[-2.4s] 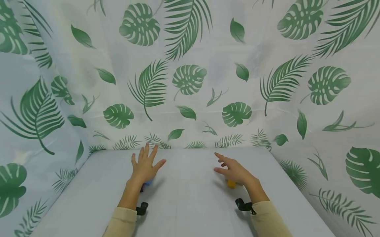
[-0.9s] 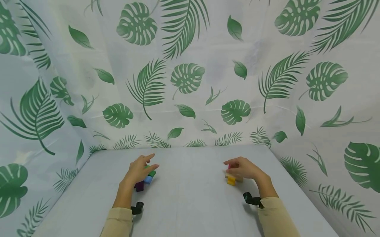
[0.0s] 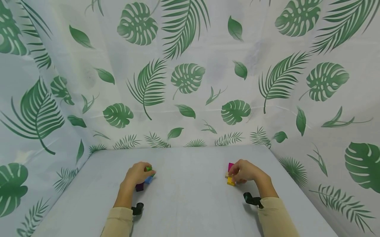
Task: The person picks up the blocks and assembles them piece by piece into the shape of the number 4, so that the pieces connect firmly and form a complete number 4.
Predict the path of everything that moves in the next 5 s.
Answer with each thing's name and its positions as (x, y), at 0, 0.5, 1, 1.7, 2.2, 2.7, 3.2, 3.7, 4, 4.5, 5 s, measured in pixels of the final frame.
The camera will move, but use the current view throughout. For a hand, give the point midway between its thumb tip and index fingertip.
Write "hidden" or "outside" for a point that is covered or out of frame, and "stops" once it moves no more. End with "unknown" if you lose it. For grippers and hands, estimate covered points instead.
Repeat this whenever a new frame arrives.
dark green square block: (153, 174) (153, 173) (153, 173) (153, 173) (155, 173) (158, 175) (161, 176) (167, 179) (170, 180) (174, 182) (177, 184)
yellow block: (231, 181) (231, 181) (230, 181) (229, 181) (227, 182) (223, 181) (220, 181) (216, 180) (213, 181) (210, 181) (208, 182)
left hand: (160, 169) (159, 171) (158, 172) (158, 171) (161, 172) (164, 173) (168, 174) (172, 177) (176, 179) (179, 181) (182, 183)
right hand: (237, 178) (237, 179) (237, 179) (235, 180) (233, 180) (230, 180) (227, 179) (223, 179) (220, 179) (217, 179) (215, 180)

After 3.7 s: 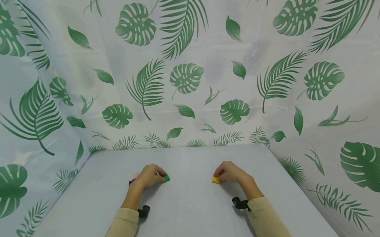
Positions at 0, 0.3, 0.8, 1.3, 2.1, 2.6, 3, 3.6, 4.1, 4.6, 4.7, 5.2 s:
dark green square block: (166, 178) (170, 180) (173, 182) (176, 184) (182, 187) (185, 189) (186, 192) (189, 196) stops
yellow block: (216, 180) (213, 180) (209, 181) (207, 181) (199, 182) (195, 182) (195, 183) (194, 186) (193, 188) (191, 189) stops
left hand: (172, 177) (175, 179) (179, 181) (182, 183) (187, 187) (191, 188) (192, 190) (195, 195) stops
right hand: (222, 178) (219, 178) (216, 178) (214, 179) (205, 179) (201, 179) (200, 180) (200, 182) (199, 185) (198, 186) stops

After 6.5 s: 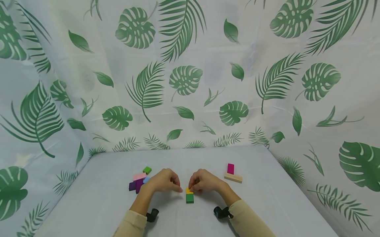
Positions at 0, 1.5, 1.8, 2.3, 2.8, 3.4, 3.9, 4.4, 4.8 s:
left hand: (186, 189) (165, 171) (164, 172) (161, 172) (158, 174) (157, 176) (155, 178) stops

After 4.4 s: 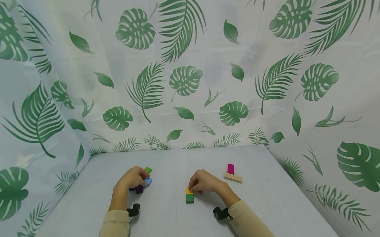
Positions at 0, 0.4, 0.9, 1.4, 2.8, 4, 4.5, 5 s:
light blue square block: (148, 182) (149, 182) (150, 181) (152, 181) (156, 182) (164, 182) (167, 182) (169, 182)
left hand: (155, 181) (155, 181) (156, 180) (158, 180) (162, 179) (170, 179) (173, 179) (175, 179)

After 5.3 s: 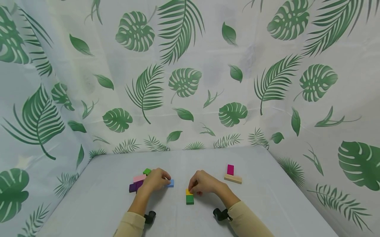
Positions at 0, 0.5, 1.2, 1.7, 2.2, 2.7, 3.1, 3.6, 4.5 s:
light blue square block: (170, 183) (173, 184) (176, 184) (179, 184) (181, 185) (183, 186) (183, 186) (185, 186) (187, 186)
left hand: (177, 180) (179, 180) (182, 181) (185, 182) (188, 183) (189, 183) (189, 184) (190, 184) (192, 185)

